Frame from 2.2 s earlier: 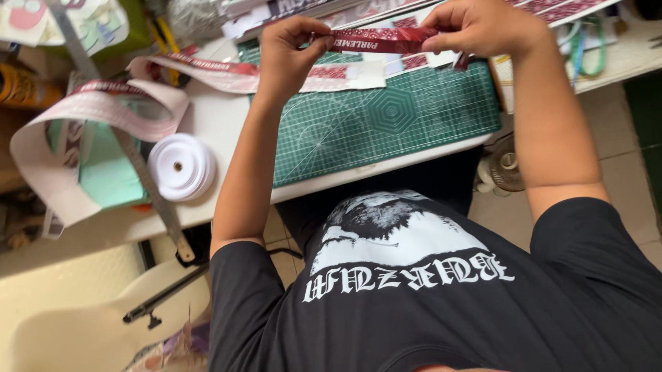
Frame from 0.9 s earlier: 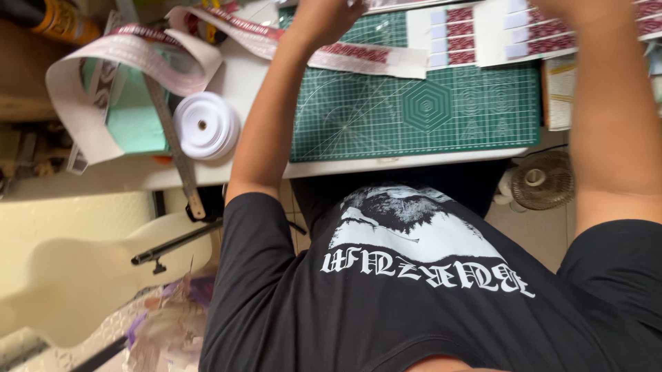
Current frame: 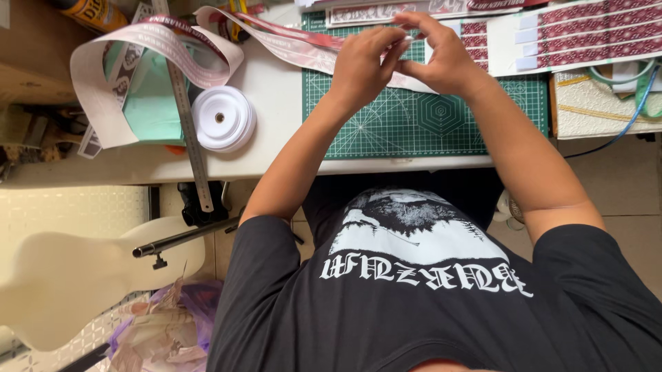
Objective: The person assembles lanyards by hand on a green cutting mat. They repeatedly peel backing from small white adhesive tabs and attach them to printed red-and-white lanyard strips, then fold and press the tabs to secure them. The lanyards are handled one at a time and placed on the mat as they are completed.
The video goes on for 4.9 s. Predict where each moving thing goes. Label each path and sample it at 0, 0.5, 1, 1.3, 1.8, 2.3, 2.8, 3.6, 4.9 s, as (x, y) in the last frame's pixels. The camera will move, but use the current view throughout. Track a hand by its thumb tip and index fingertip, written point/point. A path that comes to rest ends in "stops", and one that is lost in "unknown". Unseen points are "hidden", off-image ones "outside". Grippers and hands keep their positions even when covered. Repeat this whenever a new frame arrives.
maroon printed lanyard strip: (215, 52) (226, 58) (242, 49) (242, 45) (250, 34) (274, 42) (375, 44) (418, 42) (527, 33)
long pale pink transfer paper strip: (230, 46) (236, 34) (262, 69) stops
left hand: (401, 40)/(399, 33) (408, 39)/(405, 38) (367, 37)/(357, 43) (354, 44)/(344, 51) (404, 64)/(394, 64) (382, 53)/(378, 56) (362, 48)/(358, 51) (349, 49)/(345, 52) (348, 46)/(342, 51)
right hand: (404, 58)/(403, 22) (443, 26)/(445, 20) (489, 36)/(485, 25) (501, 38)/(497, 26) (423, 58)/(426, 42) (443, 50)/(444, 53) (500, 44)/(502, 47) (540, 36)/(547, 27) (553, 34)/(554, 47)

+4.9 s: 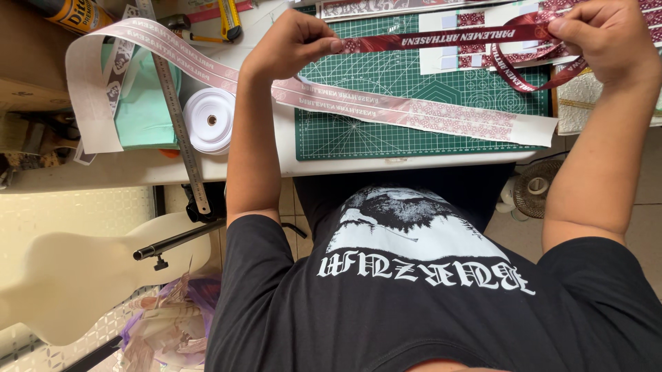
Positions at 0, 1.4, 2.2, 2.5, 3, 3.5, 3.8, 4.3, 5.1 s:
maroon printed lanyard strip: (522, 33) (523, 16) (540, 40) (521, 40) (428, 62) (428, 82) (421, 69) (416, 62) (371, 56)
left hand: (342, 47)/(337, 51) (357, 53)/(358, 48) (406, 41)/(404, 45) (378, 55)/(368, 62) (353, 56)/(343, 64) (397, 59)/(392, 59) (387, 59)/(379, 65) (376, 61)/(368, 66) (347, 59)/(338, 66)
right hand: (556, 28)/(557, 41) (438, 62)/(437, 34) (434, 28)/(429, 28) (432, 49)/(428, 49) (471, 42)/(467, 40) (412, 56)/(409, 34) (428, 57)/(424, 59) (494, 53)/(491, 55) (582, 32)/(579, 34)

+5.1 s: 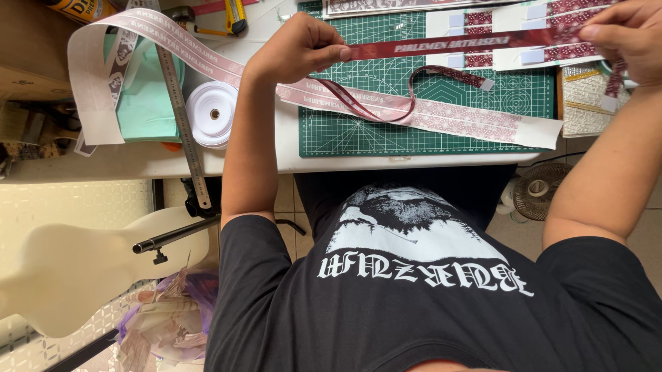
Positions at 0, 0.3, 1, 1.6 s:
maroon printed lanyard strip: (374, 51) (379, 48) (415, 45) (517, 29)
left hand: (350, 53)/(341, 60) (353, 52)/(347, 56) (365, 50)/(358, 56) (339, 41)/(337, 47)
right hand: (588, 30)/(586, 32) (574, 32)/(586, 28) (492, 34)/(496, 44) (587, 20)/(588, 28)

